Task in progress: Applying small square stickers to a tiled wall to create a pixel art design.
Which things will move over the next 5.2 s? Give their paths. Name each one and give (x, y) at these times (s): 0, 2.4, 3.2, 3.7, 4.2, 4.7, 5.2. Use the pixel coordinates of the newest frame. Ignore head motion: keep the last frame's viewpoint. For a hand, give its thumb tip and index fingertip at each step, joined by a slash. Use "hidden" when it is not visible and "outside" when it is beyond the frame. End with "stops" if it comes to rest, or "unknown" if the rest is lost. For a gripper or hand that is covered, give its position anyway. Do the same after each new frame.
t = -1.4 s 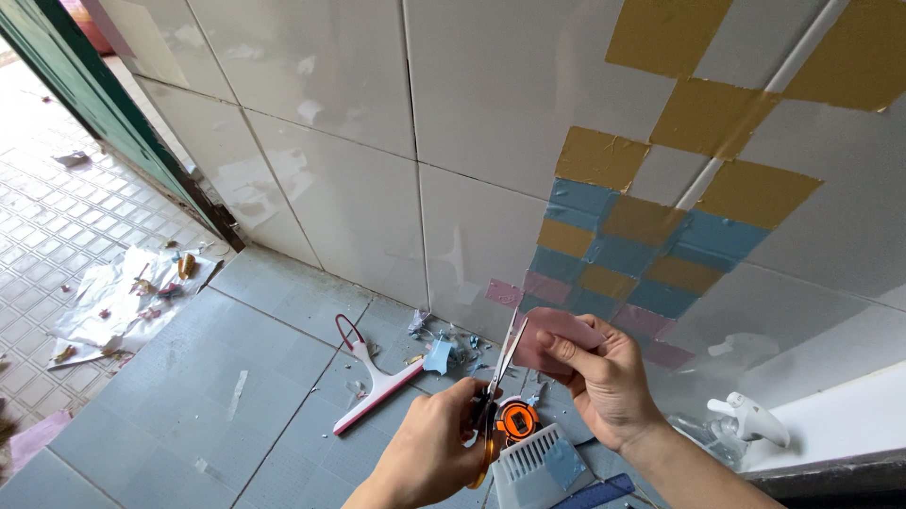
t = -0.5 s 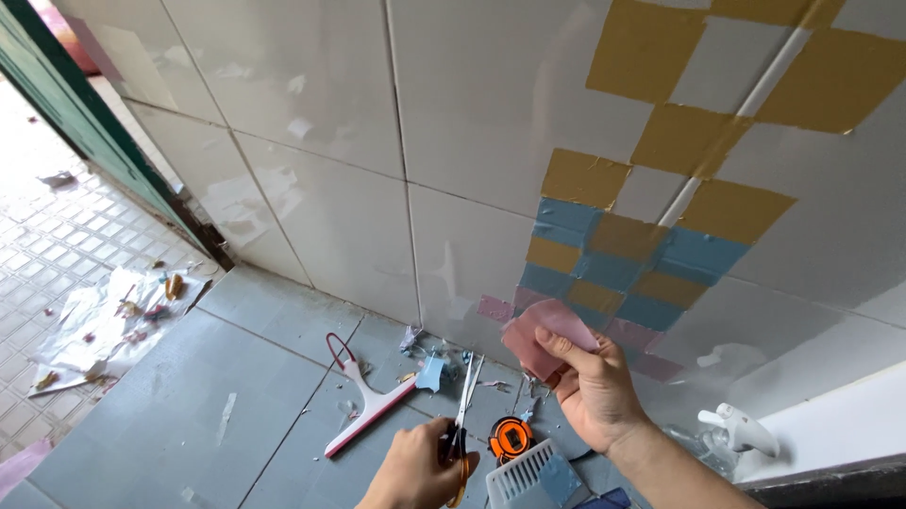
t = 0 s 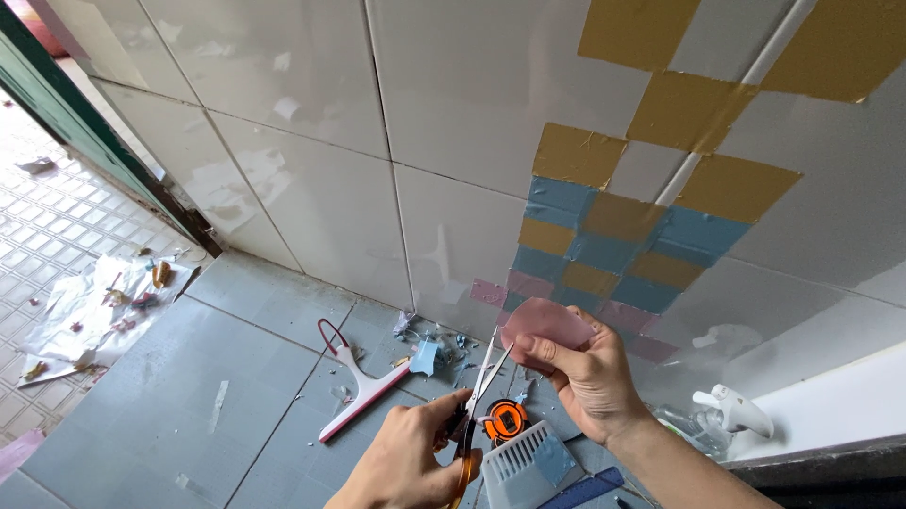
pink square sticker: (544, 329) (583, 340) (601, 418) (612, 467) (597, 440) (537, 400) (506, 302)
left hand: (477, 457)/(469, 399) (484, 441)/(492, 438) (479, 439)/(459, 439) (522, 443)/(530, 434) (530, 433)/(559, 415) (519, 417)/(518, 397) (499, 310)/(497, 304)
right hand: (536, 347)/(536, 325) (590, 340)/(590, 334) (564, 472)/(565, 478) (632, 467)/(635, 469) (618, 442)/(615, 441) (567, 399)/(559, 398) (537, 355)/(537, 329)

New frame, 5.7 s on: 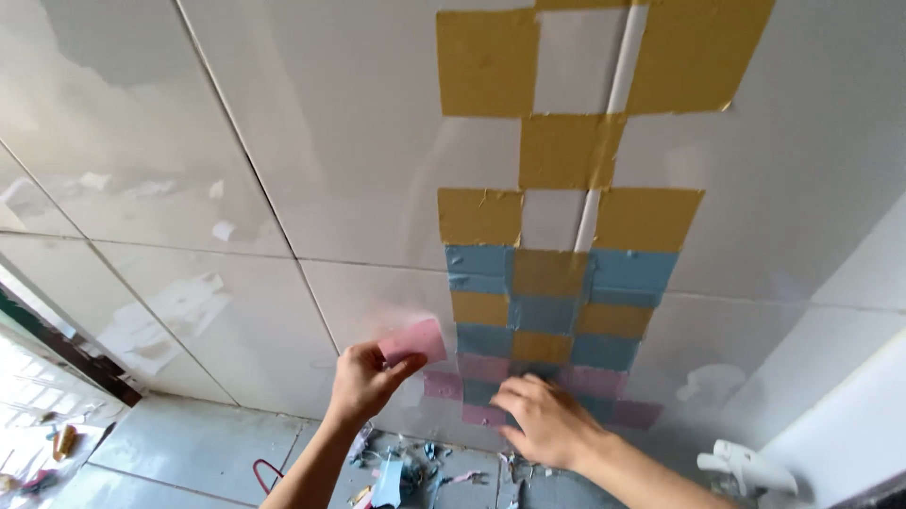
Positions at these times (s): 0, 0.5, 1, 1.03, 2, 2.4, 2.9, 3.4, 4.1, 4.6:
left hand: (420, 360)/(413, 357) (423, 353)/(416, 347) (425, 351)/(418, 343) (425, 352)/(418, 343) (411, 337)/(388, 349) (415, 332)/(391, 345) (424, 332)/(395, 342) (421, 320)/(382, 326) (395, 311)/(370, 318) (396, 313)/(369, 332)
right hand: (506, 429)/(497, 406) (492, 401)/(468, 373) (483, 383)/(450, 352) (483, 382)/(449, 351) (491, 367)/(443, 345) (489, 367)/(441, 341) (476, 369)/(431, 342) (473, 369)/(431, 336) (485, 369)/(441, 339) (474, 359)/(444, 317)

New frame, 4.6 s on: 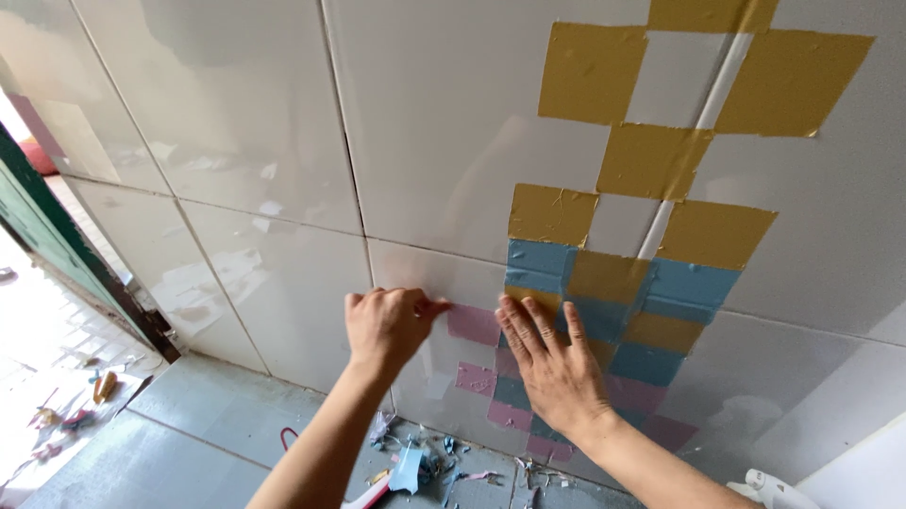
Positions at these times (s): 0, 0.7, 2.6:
left hand: (450, 301)/(420, 316) (467, 325)/(448, 325) unknown
right hand: (521, 356)/(500, 310) (513, 392)/(485, 345) (534, 346)/(505, 307)

